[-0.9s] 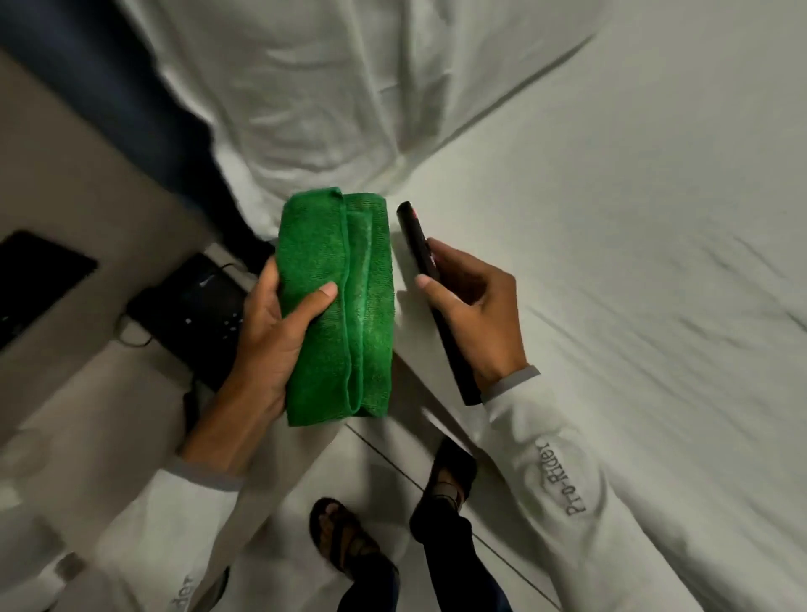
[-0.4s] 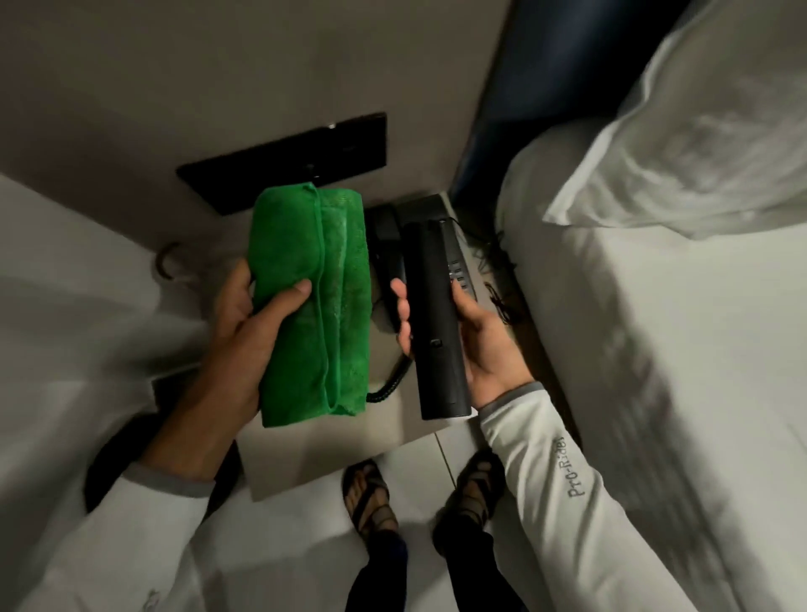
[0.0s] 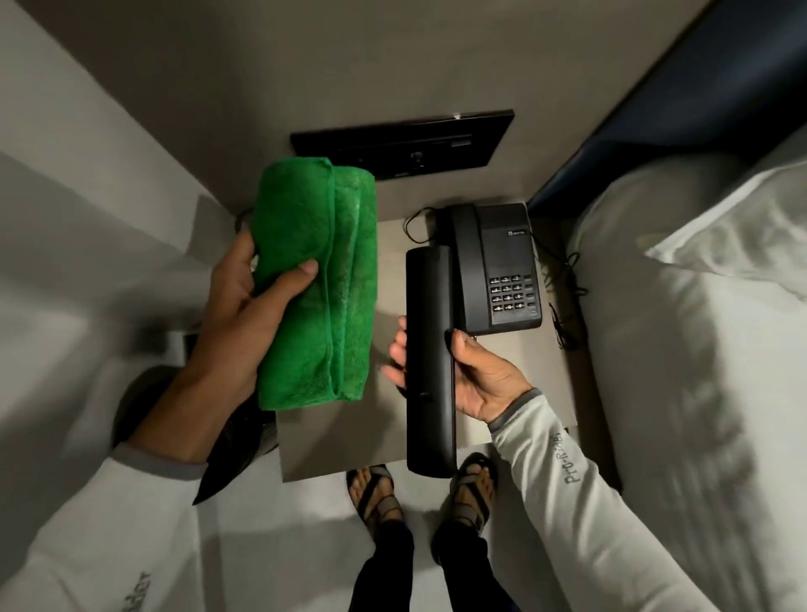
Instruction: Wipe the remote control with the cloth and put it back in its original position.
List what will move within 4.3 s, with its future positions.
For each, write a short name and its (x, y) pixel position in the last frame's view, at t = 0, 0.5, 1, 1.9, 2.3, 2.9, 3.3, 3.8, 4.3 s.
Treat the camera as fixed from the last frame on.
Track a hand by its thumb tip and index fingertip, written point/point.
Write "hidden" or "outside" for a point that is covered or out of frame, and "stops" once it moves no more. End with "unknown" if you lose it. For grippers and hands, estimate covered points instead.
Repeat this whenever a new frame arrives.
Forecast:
green cloth: (317, 283) (412, 253) (402, 355) (391, 271) (415, 317) (364, 494) (307, 369) (288, 385) hidden
black remote control: (430, 360) (406, 342) (401, 287) (386, 358) (401, 324) (410, 303) (375, 286) (346, 312) (346, 312)
left hand: (315, 264)/(302, 218) (357, 303)/(412, 229) (334, 383)/(398, 355) (331, 295)/(382, 249) (340, 374)/(401, 315) (316, 470)/(388, 451) (302, 363)/(299, 331) (319, 395)/(266, 332) unknown
right hand: (423, 336)/(384, 329) (404, 301)/(363, 308) (413, 302)/(368, 300) (383, 318)/(349, 321) (398, 292)/(363, 293) (423, 273)/(395, 281) (378, 266)/(377, 271) (236, 303)/(247, 307) unknown

